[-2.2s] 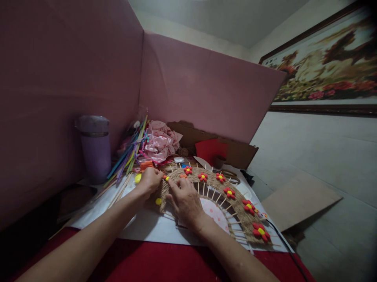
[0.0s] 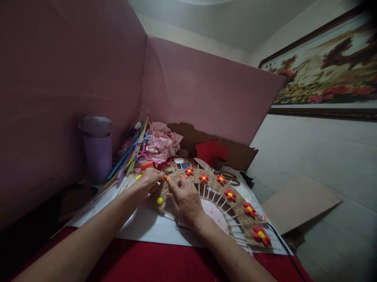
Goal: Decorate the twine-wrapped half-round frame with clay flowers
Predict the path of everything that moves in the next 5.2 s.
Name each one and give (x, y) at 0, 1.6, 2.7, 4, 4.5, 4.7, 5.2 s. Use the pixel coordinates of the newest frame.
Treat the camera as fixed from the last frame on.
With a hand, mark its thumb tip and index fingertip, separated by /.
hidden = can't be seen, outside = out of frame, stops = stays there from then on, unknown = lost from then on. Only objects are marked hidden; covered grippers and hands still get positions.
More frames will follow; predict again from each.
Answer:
left hand: (167, 176)/(162, 179) (169, 172)/(162, 178) (192, 183)/(188, 186) (189, 181)/(186, 184) (183, 179)/(181, 176) (180, 175)/(183, 175) (192, 186)/(184, 193)
right hand: (168, 194)/(168, 178) (182, 188)/(182, 177) (187, 190)/(185, 190) (188, 190)/(186, 186) (189, 186)/(188, 190) (192, 183)/(190, 183) (190, 186)/(187, 185)

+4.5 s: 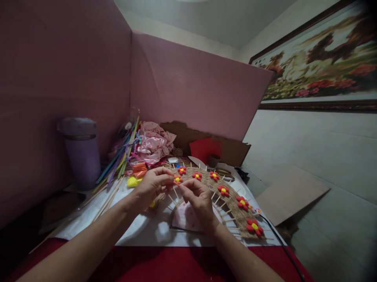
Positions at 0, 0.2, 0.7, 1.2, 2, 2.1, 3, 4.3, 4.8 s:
left hand: (175, 179)/(173, 176) (172, 175)/(175, 175) (184, 186)/(177, 193) (176, 172)/(174, 187) (178, 175)/(177, 190) (178, 176)/(176, 191) (181, 184)/(172, 191) (177, 172)/(178, 184) (181, 178)/(174, 192)
right hand: (181, 186)/(181, 190) (184, 182)/(183, 182) (182, 186)/(179, 185) (187, 184)/(182, 182) (186, 188)/(180, 184) (182, 190)/(178, 183) (181, 187)/(180, 183) (181, 188)/(180, 188) (182, 188)/(180, 187)

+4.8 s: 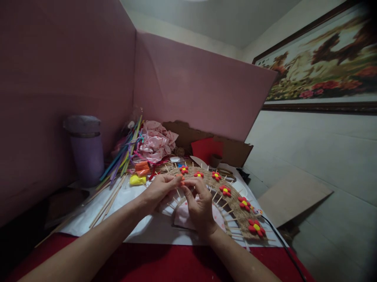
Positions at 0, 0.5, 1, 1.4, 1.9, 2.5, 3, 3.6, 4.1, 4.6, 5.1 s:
small orange clay petal: (183, 183) (183, 184) (182, 184) (181, 184) (182, 182) (164, 174) stops
left hand: (183, 176)/(177, 190) (185, 182)/(178, 189) (183, 179)/(176, 188) (183, 178)/(176, 189) (158, 159)/(156, 166) (161, 177)/(160, 166) (164, 176)/(161, 170) (160, 178)/(161, 170) stops
right hand: (184, 187)/(182, 186) (183, 188)/(181, 184) (185, 186)/(182, 186) (184, 186)/(181, 185) (182, 183)/(181, 182) (172, 175)/(166, 176) (169, 176)/(165, 177) (169, 178)/(162, 176) (167, 179)/(165, 178) (169, 180)/(164, 175) (170, 180)/(164, 176)

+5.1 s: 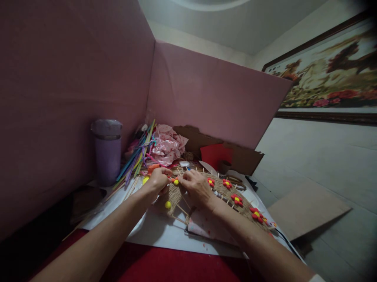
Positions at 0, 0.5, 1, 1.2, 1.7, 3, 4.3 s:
left hand: (173, 180)/(174, 172) (172, 180)/(174, 172) (172, 176)/(172, 172) (176, 161)/(174, 169) (205, 194)/(205, 184) (196, 179)/(195, 180) (203, 184)/(199, 206)
right hand: (182, 184)/(177, 179) (181, 182)/(178, 178) (191, 185)/(184, 181) (194, 200)/(186, 195) (198, 204)/(200, 197) (212, 195)/(207, 199) (202, 205)/(200, 198)

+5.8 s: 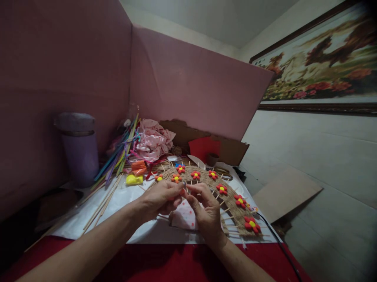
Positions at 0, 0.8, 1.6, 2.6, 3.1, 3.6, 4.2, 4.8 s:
orange clay lump: hidden hidden (160, 181) (148, 167) hidden hidden hidden hidden
small orange clay petal: (186, 193) (187, 194) (189, 192) (187, 196) (187, 195) (187, 194) (177, 183) (165, 180)
left hand: (186, 181)/(183, 199) (189, 190)/(180, 198) (170, 174)/(171, 174) (154, 155)/(156, 159) (186, 185)/(180, 197) (188, 190)/(182, 199) (153, 169)/(153, 172) (157, 178)/(159, 170)
right hand: (188, 196)/(185, 189) (186, 196)/(187, 194) (191, 193)/(188, 189) (187, 196)/(186, 200) (186, 196)/(188, 196) (187, 197)/(185, 196) (179, 184)/(179, 185) (167, 179)/(166, 180)

